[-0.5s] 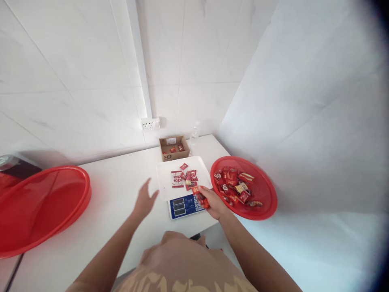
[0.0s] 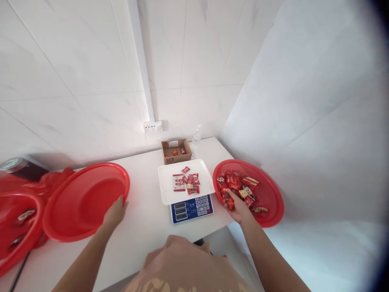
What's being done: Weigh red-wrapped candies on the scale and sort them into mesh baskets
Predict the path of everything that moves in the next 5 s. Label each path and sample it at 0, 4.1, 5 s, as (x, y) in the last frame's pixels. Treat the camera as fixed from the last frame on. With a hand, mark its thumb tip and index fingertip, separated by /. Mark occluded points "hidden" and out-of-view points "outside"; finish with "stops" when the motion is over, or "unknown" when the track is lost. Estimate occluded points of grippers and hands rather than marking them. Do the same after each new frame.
red mesh basket: (87, 201) (120, 195) (120, 195)
bunch of red and white snack packets: (187, 181) (133, 188) (132, 201)
handful of red-wrapped candies: (229, 200) (233, 194) (194, 203)
left hand: (126, 200)/(126, 196) (157, 179)/(158, 175) (191, 197)/(193, 197)
right hand: (225, 188)/(227, 192) (231, 183)/(232, 182) (194, 198)/(195, 197)

